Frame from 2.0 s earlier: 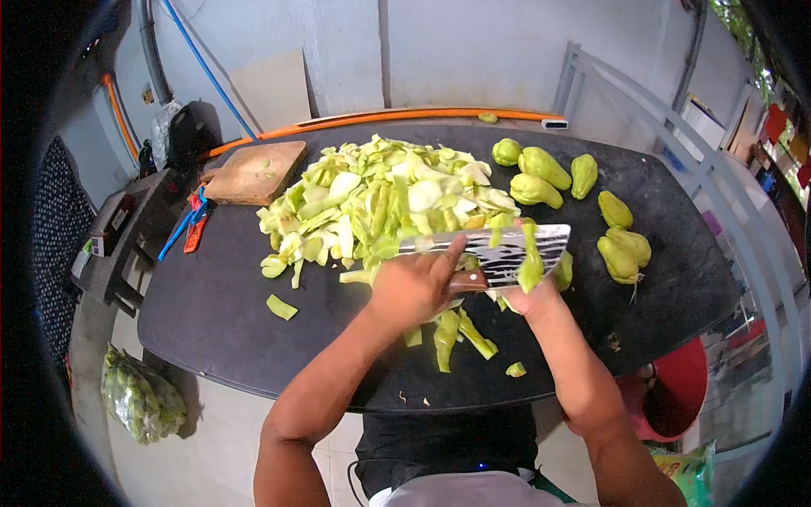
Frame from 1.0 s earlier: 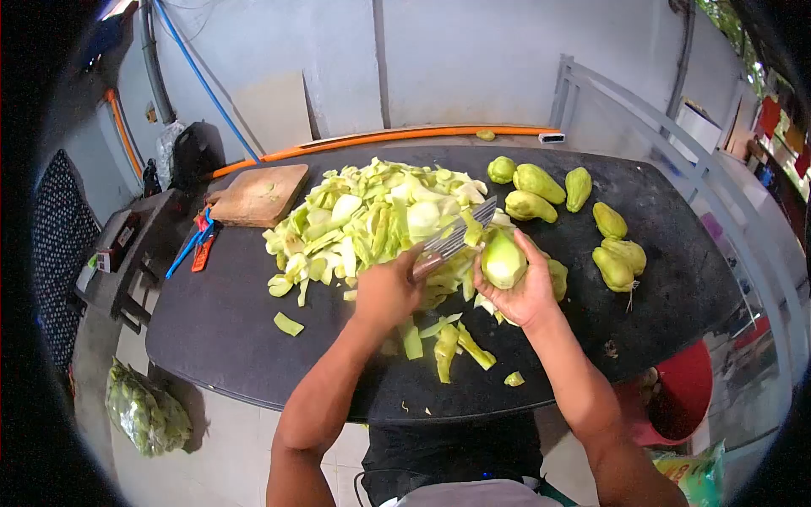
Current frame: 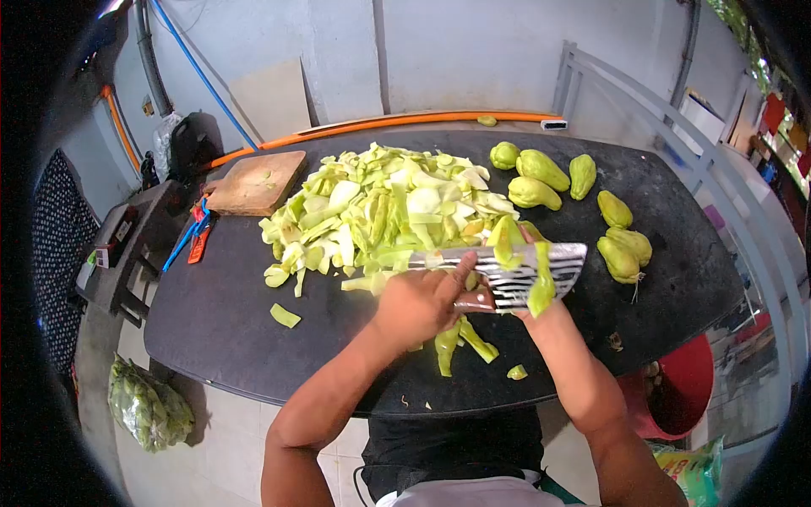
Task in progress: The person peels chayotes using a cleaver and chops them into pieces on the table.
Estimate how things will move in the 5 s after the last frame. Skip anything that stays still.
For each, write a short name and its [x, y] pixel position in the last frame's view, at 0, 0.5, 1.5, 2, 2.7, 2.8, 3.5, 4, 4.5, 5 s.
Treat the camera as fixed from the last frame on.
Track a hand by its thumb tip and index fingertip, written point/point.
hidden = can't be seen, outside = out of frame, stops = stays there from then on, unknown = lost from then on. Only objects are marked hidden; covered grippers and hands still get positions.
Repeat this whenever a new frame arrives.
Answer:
striped cleaver with wooden handle: [507, 276] [496, 264] [483, 202] [500, 222] [502, 218] [502, 217] [493, 225] [490, 234] [499, 226] [459, 215]
peeled chayote: [509, 236] [504, 231] [523, 222] [533, 227] [537, 226] [537, 226] [529, 227] [524, 235] [522, 235] [493, 226]
left hand: [456, 304]/[474, 254] [444, 289]/[455, 245] [468, 253]/[468, 258] [485, 272]/[479, 273] [485, 270]/[478, 272] [485, 270]/[478, 272] [485, 272]/[479, 282] [488, 276]/[485, 288] [498, 278]/[490, 289] [454, 260]/[453, 261]
right hand: [517, 239]/[485, 230] [530, 229]/[507, 224] [541, 196]/[526, 197] [559, 190]/[543, 196] [564, 189]/[545, 196] [565, 189]/[544, 196] [539, 183]/[521, 181] [527, 184]/[512, 188] [536, 181]/[516, 185] [492, 218]/[488, 207]

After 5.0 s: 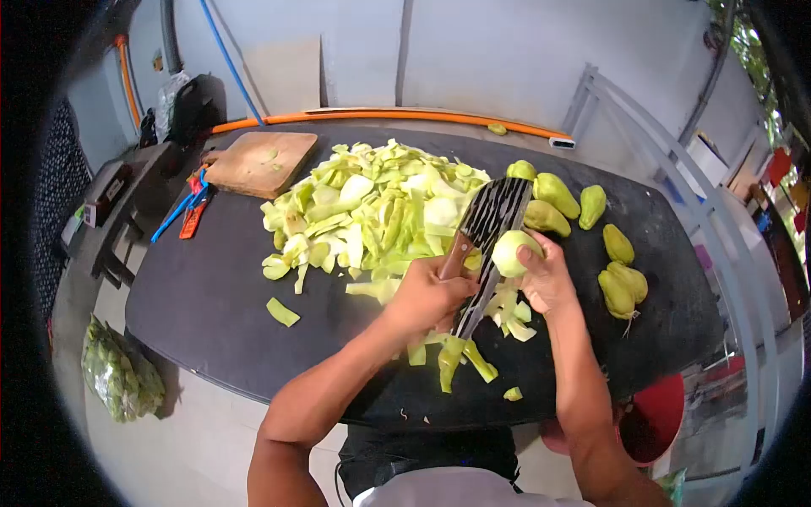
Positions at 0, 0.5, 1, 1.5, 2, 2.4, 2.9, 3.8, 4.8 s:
striped cleaver with wooden handle: [488, 241] [489, 243] [500, 241] [432, 189] [423, 184] [481, 227] [499, 246] [513, 258] [516, 268]
peeled chayote: [516, 253] [511, 264] [508, 268] [499, 267] [515, 270] [527, 256] [540, 260] [537, 279] [522, 300]
left hand: [477, 285]/[474, 285] [482, 291]/[479, 293] [491, 296]/[483, 301] [434, 241]/[425, 237] [435, 235]/[429, 236] [479, 269]/[470, 278] [484, 269]/[487, 292] [488, 271]/[491, 304] [502, 286]/[497, 314]
right hand: [519, 248]/[510, 232] [514, 252]/[504, 230] [516, 237]/[502, 235] [495, 259]/[490, 237] [503, 271]/[512, 247] [524, 251]/[522, 227] [557, 227]/[542, 226] [563, 221]/[521, 226] [541, 228]/[516, 230]

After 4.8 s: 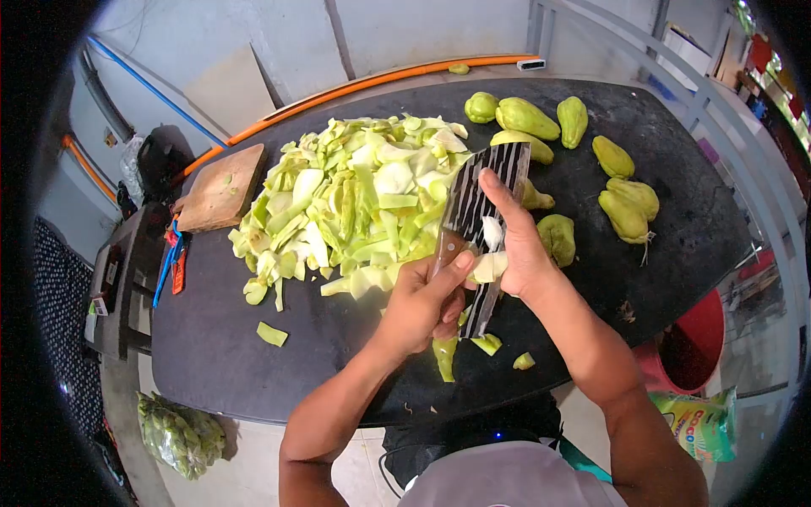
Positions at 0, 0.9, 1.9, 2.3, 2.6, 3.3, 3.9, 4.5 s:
striped cleaver with wooden handle: [479, 226] [423, 168] [459, 214] [463, 222] [462, 219] [449, 199] [458, 219] [456, 218]
peeled chayote: [494, 264] [491, 216] [519, 207] [514, 214] [512, 211] [513, 209] [507, 221] [502, 225]
left hand: [464, 253]/[471, 285] [396, 240]/[384, 248] [450, 256]/[447, 276] [456, 263]/[449, 284] [458, 262]/[452, 280] [449, 252]/[442, 275] [457, 267]/[438, 291] [465, 264]/[445, 288]
right hand: [493, 169]/[467, 179] [538, 155]/[484, 175] [542, 145]/[509, 155] [520, 148]/[488, 162] [525, 146]/[491, 154] [550, 151]/[499, 166] [508, 164]/[483, 175] [503, 168]/[490, 175]

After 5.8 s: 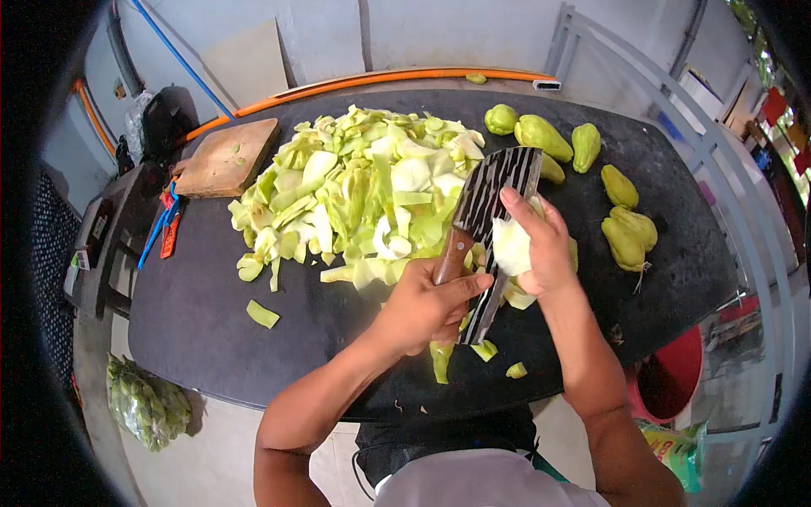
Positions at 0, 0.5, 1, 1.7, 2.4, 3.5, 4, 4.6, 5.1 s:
striped cleaver with wooden handle: [485, 228] [482, 212] [557, 253] [570, 283] [566, 276] [469, 184] [408, 148] [346, 149] [327, 150]
peeled chayote: [513, 243] [511, 242] [541, 222] [552, 235] [545, 238] [520, 233] [698, 356] hidden hidden
peeled chayote half: hidden hidden [438, 282] [438, 282] [438, 282] [438, 282] [438, 282] [438, 282] [476, 225]
left hand: [488, 279]/[466, 296] [481, 262]/[464, 281] [486, 316]/[503, 264] [508, 334]/[518, 273] [504, 328]/[515, 268] [433, 245]/[423, 198] [399, 222]/[387, 189] [349, 185]/[353, 207] [336, 180]/[339, 217]
right hand: [507, 196]/[500, 192] [519, 183]/[504, 184] [613, 207]/[559, 183] [627, 213]/[572, 226] [608, 203]/[560, 226] [570, 182]/[507, 174] [724, 346]/[712, 336] [660, 250]/[675, 220] [452, 288]/[419, 268]

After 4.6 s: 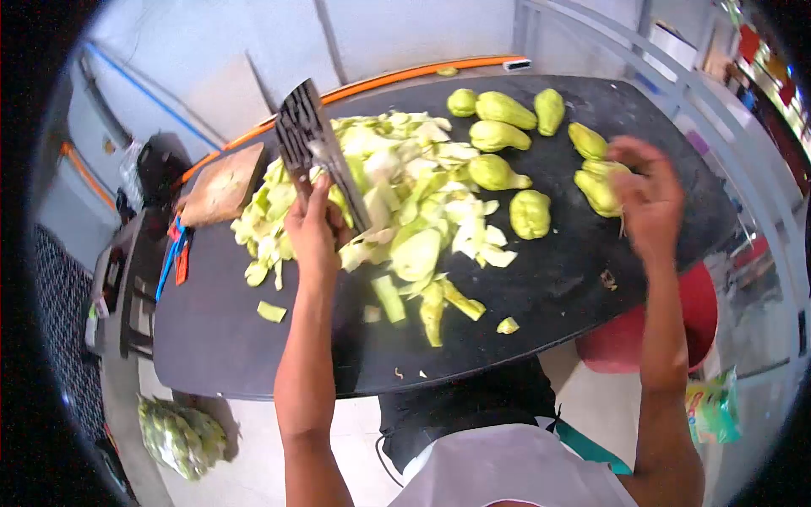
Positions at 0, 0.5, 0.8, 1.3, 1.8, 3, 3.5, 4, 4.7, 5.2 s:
striped cleaver with wooden handle: [314, 150] [299, 153] [302, 153] [315, 148] [328, 161] [438, 188] [442, 189] [438, 187] [444, 190] [456, 192]
peeled chayote half: [416, 253] [435, 193] [450, 150] [502, 275] [539, 283] [496, 181] [494, 187] [490, 188] [488, 190] [472, 226]
left hand: [322, 178]/[329, 196] [310, 176]/[317, 206] [313, 177]/[321, 209] [322, 177]/[329, 203] [331, 180]/[344, 191] [426, 215]/[435, 235] [425, 218]/[440, 237] [423, 219]/[438, 235] [431, 221]/[443, 239] [454, 238]/[446, 253]
right hand: [609, 176]/[618, 145] [429, 255]/[396, 242] [435, 168]/[444, 136] [479, 233]/[492, 193] [514, 286]/[527, 262] [504, 140]/[485, 150] [503, 141]/[475, 152] [517, 133]/[472, 147] [509, 130]/[456, 145] [480, 151]/[442, 161]

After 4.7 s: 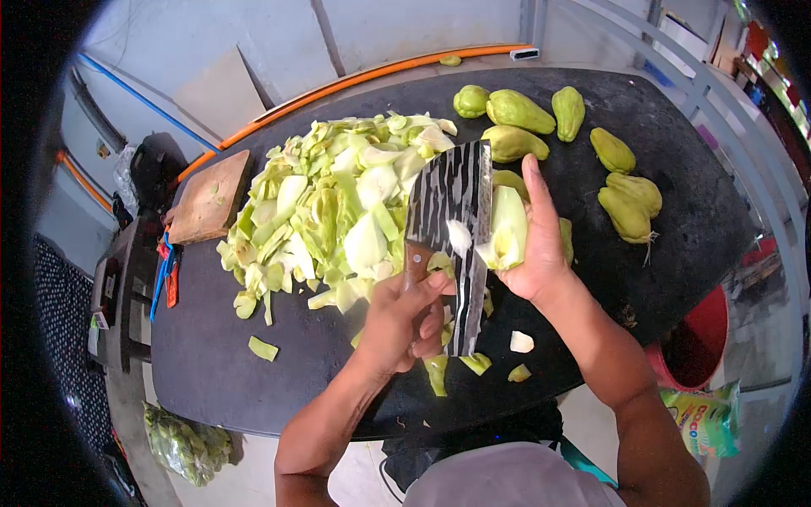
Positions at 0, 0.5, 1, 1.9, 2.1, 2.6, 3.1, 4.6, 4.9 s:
striped cleaver with wooden handle: [451, 231] [466, 234] [376, 175] [438, 226] [448, 233] [451, 234] [451, 237] [538, 275] [529, 270]
peeled chayote half: [506, 228] [484, 275] [507, 233] [505, 230] [507, 232] [498, 244] [495, 254] [527, 234] [509, 242]
left hand: [436, 272]/[450, 291] [463, 294]/[454, 310] [375, 254]/[358, 267] [433, 280]/[428, 293] [441, 282]/[434, 297] [446, 283]/[440, 301] [454, 286]/[433, 314] [487, 338]/[482, 280] [486, 333]/[480, 275]
right hand: [537, 156]/[467, 171] [501, 186]/[449, 192] [528, 177]/[488, 180] [539, 164]/[488, 171] [540, 160]/[487, 173] [525, 173]/[471, 185] [488, 184]/[460, 196] [574, 200]/[541, 217] [564, 197]/[522, 222]

